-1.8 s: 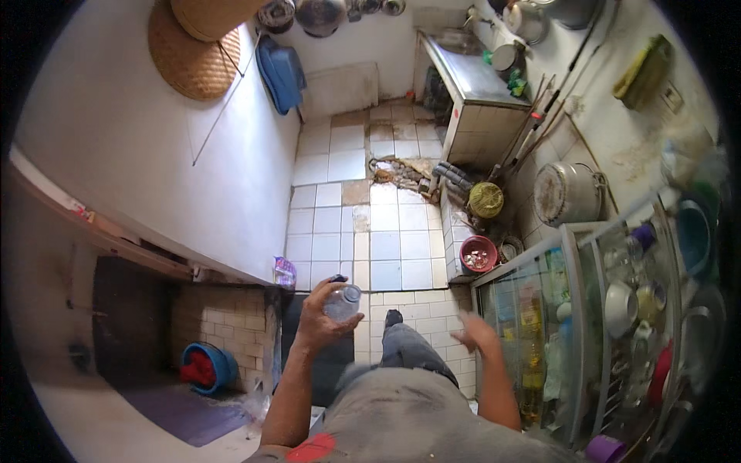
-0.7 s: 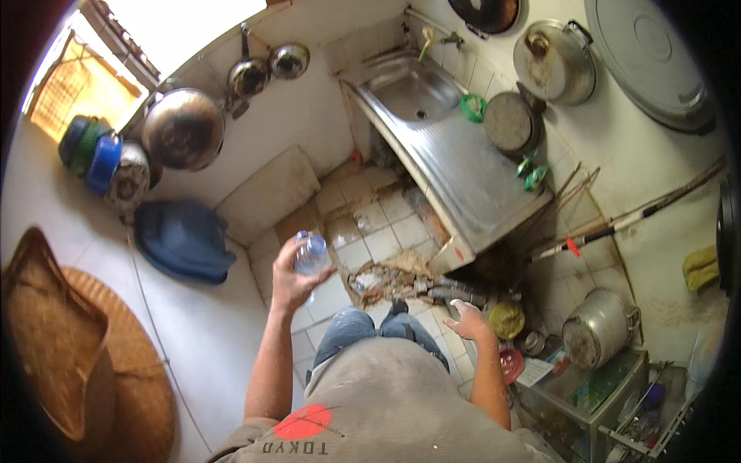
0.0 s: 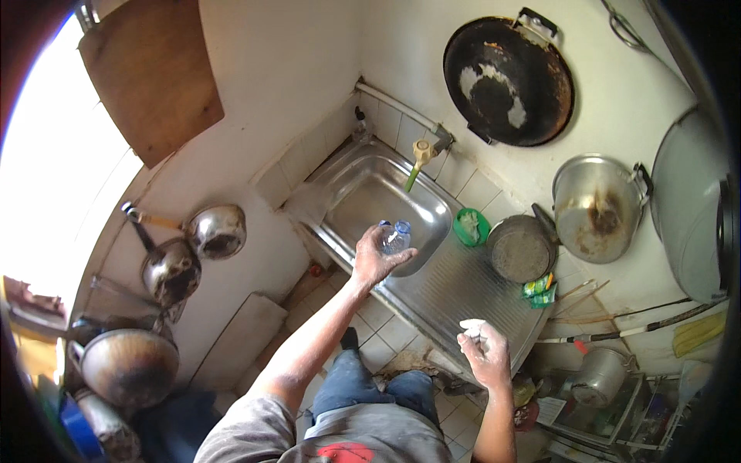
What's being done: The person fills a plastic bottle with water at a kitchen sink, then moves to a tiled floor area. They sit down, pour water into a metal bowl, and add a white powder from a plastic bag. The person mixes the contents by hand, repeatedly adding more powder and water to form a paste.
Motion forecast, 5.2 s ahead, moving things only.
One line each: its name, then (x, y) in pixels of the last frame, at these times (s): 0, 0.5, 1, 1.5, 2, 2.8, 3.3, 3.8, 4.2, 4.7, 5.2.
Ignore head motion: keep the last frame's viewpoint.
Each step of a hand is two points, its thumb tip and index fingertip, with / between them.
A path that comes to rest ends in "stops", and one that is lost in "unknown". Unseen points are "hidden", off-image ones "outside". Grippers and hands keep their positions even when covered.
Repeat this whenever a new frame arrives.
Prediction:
clear plastic bottle: (396, 240) (403, 218) (403, 213) (404, 212) (403, 212) (401, 214) (404, 212) (409, 217) (411, 216) (403, 215) (400, 215)
blue bottle cap: (383, 225) (389, 207) (390, 201) stops
cream plastic tap handle: (423, 149) (423, 149) (418, 157) (418, 162) (416, 162) (413, 163) (416, 161) (421, 166) (421, 166) (416, 166) (413, 162)
left hand: (414, 256)/(390, 232) (418, 227)/(397, 215) (416, 221)/(394, 203) (416, 220)/(397, 203) (415, 220)/(397, 203) (412, 221)/(396, 205) (415, 220)/(399, 202) (418, 226)/(404, 207) (418, 226)/(403, 210) (415, 223)/(399, 206) (414, 222)/(398, 206)
right hand: (461, 337)/(464, 327) (418, 169)/(441, 156) (413, 162)/(426, 157) (425, 163)/(417, 156) (419, 166)/(416, 159) (417, 171)/(417, 162) (424, 168)/(419, 162) (434, 174)/(423, 162) (434, 171)/(424, 160) (424, 167)/(422, 168) (421, 164)/(418, 164)

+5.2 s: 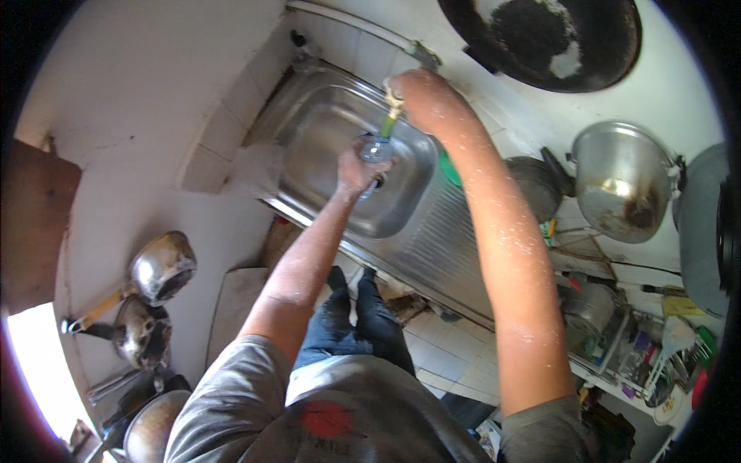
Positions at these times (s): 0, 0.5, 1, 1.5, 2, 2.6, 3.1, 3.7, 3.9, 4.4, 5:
clear plastic bottle: (375, 154) (375, 153) (376, 153) (379, 152) (358, 168) (370, 214) (476, 270) (523, 286) (517, 282) (495, 294) (500, 295)
blue bottle cap: (366, 135) (368, 134) (368, 135) (370, 135) hidden hidden hidden (536, 260) (524, 258) (494, 270) (498, 269)
cream plastic tap handle: (395, 94) (396, 92) (395, 94) (396, 91) (410, 87) stops
left hand: (396, 163)/(370, 141) (396, 162)/(370, 138) (397, 162)/(373, 138) (397, 162)/(372, 138) (374, 171)/(356, 152) (375, 196)/(356, 163) (495, 252)/(485, 223) (520, 288)/(526, 263) (505, 294)/(518, 265) (479, 303)/(495, 275) (480, 308)/(495, 278)
right hand: (403, 92)/(399, 90) (404, 92)/(402, 93) (400, 103)/(406, 97) (399, 100)/(405, 98) (422, 237)/(453, 214) (406, 384)/(414, 384) (363, 402)/(361, 404) (373, 391)/(371, 394) (440, 367)/(442, 368) (563, 236)/(566, 237) (561, 227)/(565, 225)

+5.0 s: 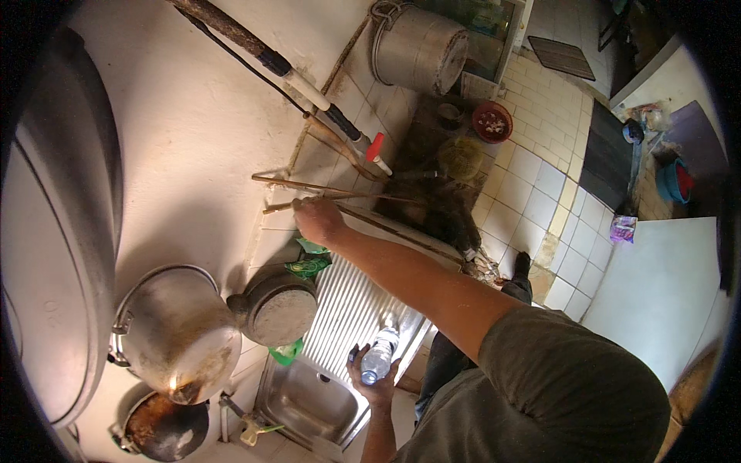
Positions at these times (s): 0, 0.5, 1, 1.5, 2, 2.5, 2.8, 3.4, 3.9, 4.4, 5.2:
blue bottle cap: (353, 353) (353, 362) (360, 387) hidden hidden hidden hidden hidden hidden hidden hidden
long thin bamboo stick: (335, 191) (332, 192) (467, 145) (627, 136) (643, 148) (611, 125) (567, 136) (619, 172) (599, 119) (323, 141) (339, 139)
left hand: (399, 360)/(365, 351) (402, 361)/(361, 360) (400, 373)/(366, 379) (410, 385)/(420, 390) (438, 369)/(439, 375) (442, 380)/(446, 381) (457, 351)/(458, 356) (552, 229)/(557, 221) (486, 327)/(493, 318) (418, 422)/(432, 415) (373, 396)/(388, 386)
right hand: (306, 216)/(304, 203) (329, 199)/(332, 192) (453, 169)/(447, 165) (689, 121)/(679, 118) (694, 131)/(685, 127) (701, 125)/(690, 118) (697, 144)/(696, 136) (701, 156)/(695, 143) (610, 117)/(599, 117) (352, 191)/(355, 190) (362, 185)/(362, 170)

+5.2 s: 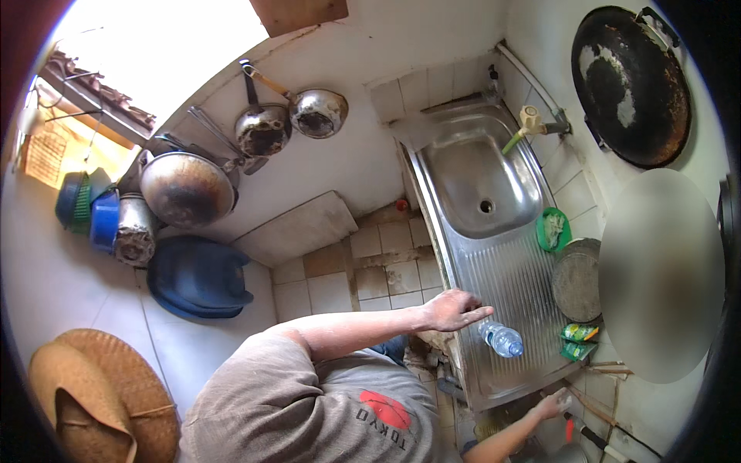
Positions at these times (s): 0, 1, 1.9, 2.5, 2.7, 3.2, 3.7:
clear plastic bottle: (500, 338) (471, 414) outside outside outside hidden hidden
left hand: (484, 311)/(470, 313) (485, 420)/(495, 424) outside unknown
right hand: (563, 385)/(567, 389) (461, 387)/(489, 402) outside outside outside outside unknown

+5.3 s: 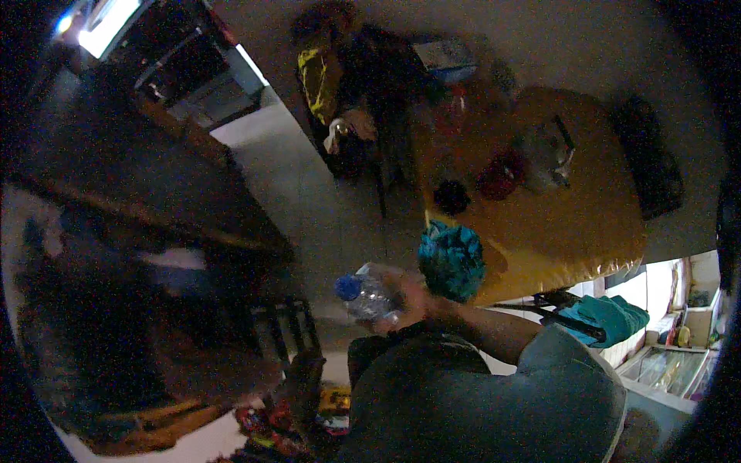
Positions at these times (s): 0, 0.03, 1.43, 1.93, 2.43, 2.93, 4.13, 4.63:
clear plastic bottle: (370, 297) (359, 283) (213, 70) (235, 24) (242, 3) outside outside outside
blue bottle cap: (347, 287) (337, 272) (214, 69) (241, 19) (239, 3) outside outside outside
left hand: (316, 362)/(309, 350) (311, 352)/(304, 341) (192, 84)/(194, 83) (211, 40)/(211, 38) (240, 12)/(247, 12) outside outside outside
right hand: (375, 321)/(362, 275) (357, 308)/(349, 262) (208, 76)/(214, 67) (225, 30)/(237, 23) outside outside outside outside

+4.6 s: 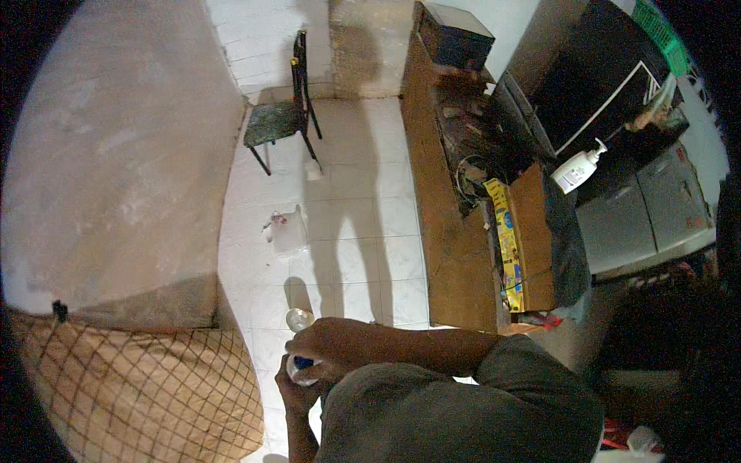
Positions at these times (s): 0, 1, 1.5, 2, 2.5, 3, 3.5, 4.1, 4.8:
clear plastic bottle: (302, 369) (252, 282) (261, 307) (283, 311) (376, 388) (317, 365) (287, 343) (304, 346) (314, 383)
blue bottle cap: (303, 361) (242, 302) (218, 274) (258, 314) (367, 399) (297, 372) (233, 284) (263, 296) (293, 307)
left hand: (330, 372)/(306, 356) (276, 277)/(248, 270) (275, 294)/(254, 295) (313, 307)/(282, 316) (399, 378)/(368, 395) (340, 360)/(308, 367) (308, 349)/(269, 336) (324, 359)/(302, 347) (332, 379)/(309, 373)
right hand: (303, 379)/(302, 355) (235, 236)/(229, 234) (226, 275)/(211, 273) (265, 313)/(255, 317) (382, 400)/(362, 402) (304, 363)/(296, 375) (242, 289)/(234, 286) (270, 315)/(262, 298) (299, 310)/(288, 301)

